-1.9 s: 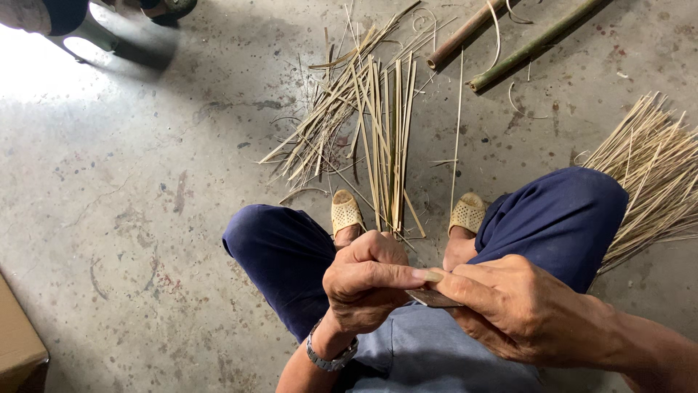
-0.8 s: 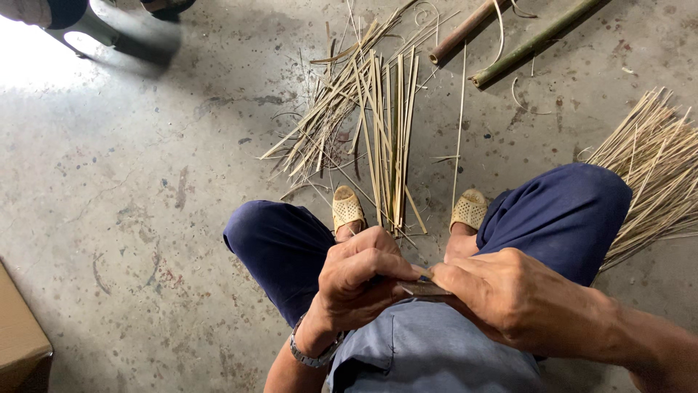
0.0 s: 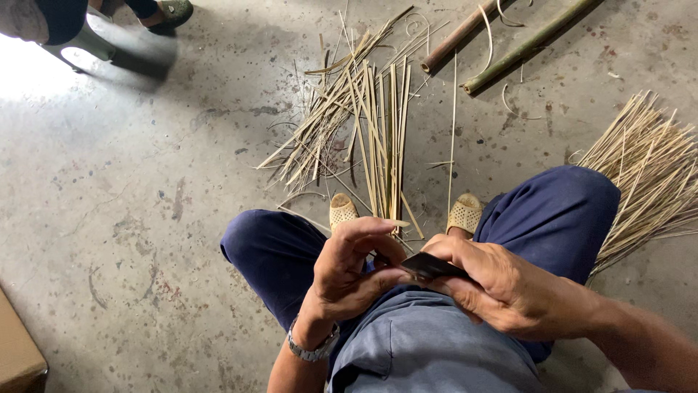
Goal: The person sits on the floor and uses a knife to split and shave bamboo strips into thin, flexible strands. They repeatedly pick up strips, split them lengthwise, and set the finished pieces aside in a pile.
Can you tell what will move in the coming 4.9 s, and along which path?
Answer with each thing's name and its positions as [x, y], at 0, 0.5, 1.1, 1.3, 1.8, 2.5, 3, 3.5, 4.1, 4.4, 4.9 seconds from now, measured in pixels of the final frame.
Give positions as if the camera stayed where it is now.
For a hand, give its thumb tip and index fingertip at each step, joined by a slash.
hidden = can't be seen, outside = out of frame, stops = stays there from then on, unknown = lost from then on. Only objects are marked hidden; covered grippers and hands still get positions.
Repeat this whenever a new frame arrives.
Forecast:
broad-bladed knife with wooden handle: [449, 272] [490, 303] [479, 293] [474, 283] [469, 287] [484, 256] [483, 188] [459, 159] [457, 187] [447, 173] [479, 173]
long thin bamboo strip: [404, 251] [418, 291] [419, 257] [415, 245] [410, 237] [392, 201] [421, 160] [387, 157] [364, 171] [401, 132] [432, 143]
left hand: [406, 276]/[389, 224] [409, 302]/[403, 262] [413, 265]/[407, 248] [413, 250]/[401, 238] [412, 241]/[397, 232] [379, 203]/[379, 193] [417, 162]/[403, 157] [342, 172]/[352, 165] [356, 177]/[359, 169] [368, 171]/[366, 151] [343, 172]/[356, 163]
right hand: [444, 290]/[424, 269] [464, 297]/[443, 292] [443, 263]/[430, 259] [442, 254]/[431, 248] [434, 246]/[418, 243] [468, 200]/[437, 180] [443, 171]/[444, 163] [429, 114]/[433, 118] [447, 128]/[441, 125] [405, 149]/[402, 148] [456, 133]/[453, 132]

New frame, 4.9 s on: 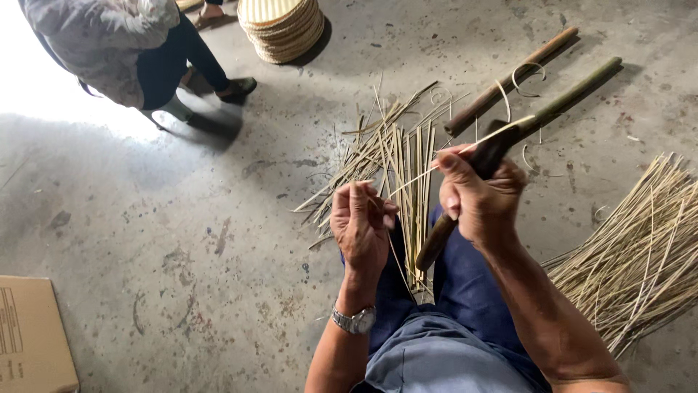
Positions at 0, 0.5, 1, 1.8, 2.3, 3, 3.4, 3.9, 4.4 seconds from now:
broad-bladed knife with wooden handle: [467, 191] [474, 212] [449, 208] [457, 219] [462, 210] [461, 220] [484, 231] [463, 231] [457, 235]
long thin bamboo strip: [431, 170] [391, 201] [422, 184] [418, 196] [428, 188] [426, 202] [452, 216] [446, 209] [424, 214]
left hand: [360, 194]/[371, 188] [380, 208]/[387, 203] [404, 228]/[413, 222] [402, 224]/[407, 216] [391, 211]/[402, 205] [404, 225]/[416, 216] [388, 217]/[399, 218] [400, 238]/[412, 236] [401, 228]/[414, 226]
right hand: [445, 159]/[445, 160] [454, 184]/[450, 172] [420, 189]/[415, 190] [427, 203]/[424, 197] [431, 188]/[429, 187] [431, 202]/[425, 201] [461, 207]/[457, 205] [435, 217]/[426, 215] [426, 224]/[419, 221]

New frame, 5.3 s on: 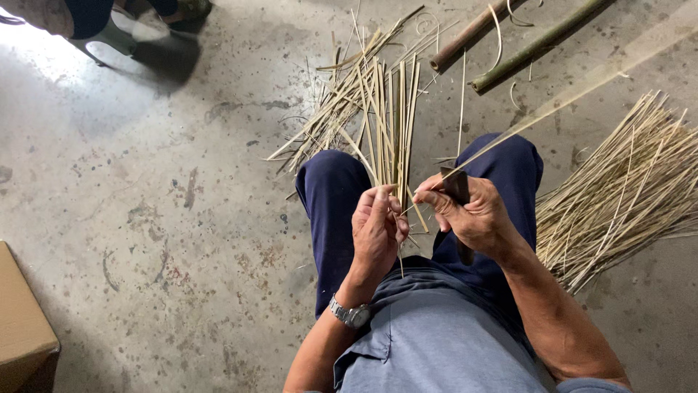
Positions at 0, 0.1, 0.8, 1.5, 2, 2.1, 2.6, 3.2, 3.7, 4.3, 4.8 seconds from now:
broad-bladed knife with wooden handle: [459, 210] [462, 209] [455, 221] [462, 194] [466, 188] [469, 192] [493, 191] [464, 199] [445, 195] [444, 197] [476, 207]
long thin bamboo strip: [438, 183] [439, 185] [426, 196] [435, 158] [444, 155] [442, 162] [449, 166] [427, 178] [407, 176] [422, 167] [463, 132]
left hand: [381, 196]/[391, 192] [394, 204]/[403, 197] [398, 199]/[411, 220] [406, 191]/[423, 202] [386, 180]/[394, 172] [374, 174]/[385, 165] [378, 177]/[387, 172] [387, 185]/[401, 186] [385, 169]/[400, 170] [380, 162]/[396, 163] [440, 194]/[442, 184]
right hand: [428, 200]/[420, 199] [431, 197]/[423, 198] [417, 218]/[412, 206] [426, 163]/[425, 164] [441, 152]/[441, 158] [447, 155]/[445, 160] [469, 156]/[462, 161] [435, 180]/[425, 178] [410, 191]/[403, 184] [413, 197]/[408, 188] [450, 171]/[444, 169]

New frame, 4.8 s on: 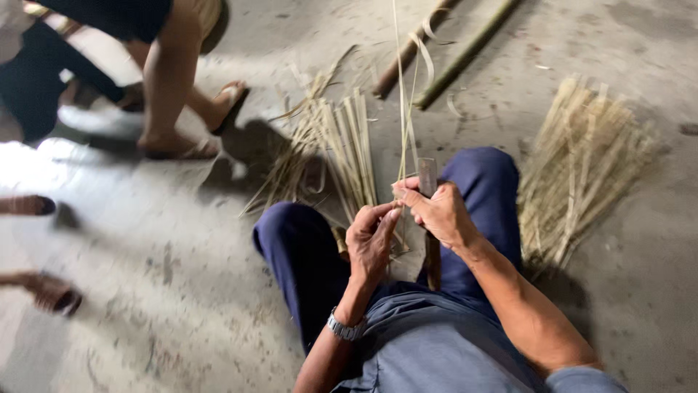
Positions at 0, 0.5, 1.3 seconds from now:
broad-bladed knife with wooden handle: [431, 218] [605, 209] [534, 294]
long thin bamboo strip: [404, 153] [602, 117] hidden
left hand: [396, 212]/[396, 203] [399, 216]/[400, 205] [444, 204]/[439, 201]
right hand: [399, 190]/[395, 189] [580, 171]/[577, 173] [548, 253]/[539, 254]

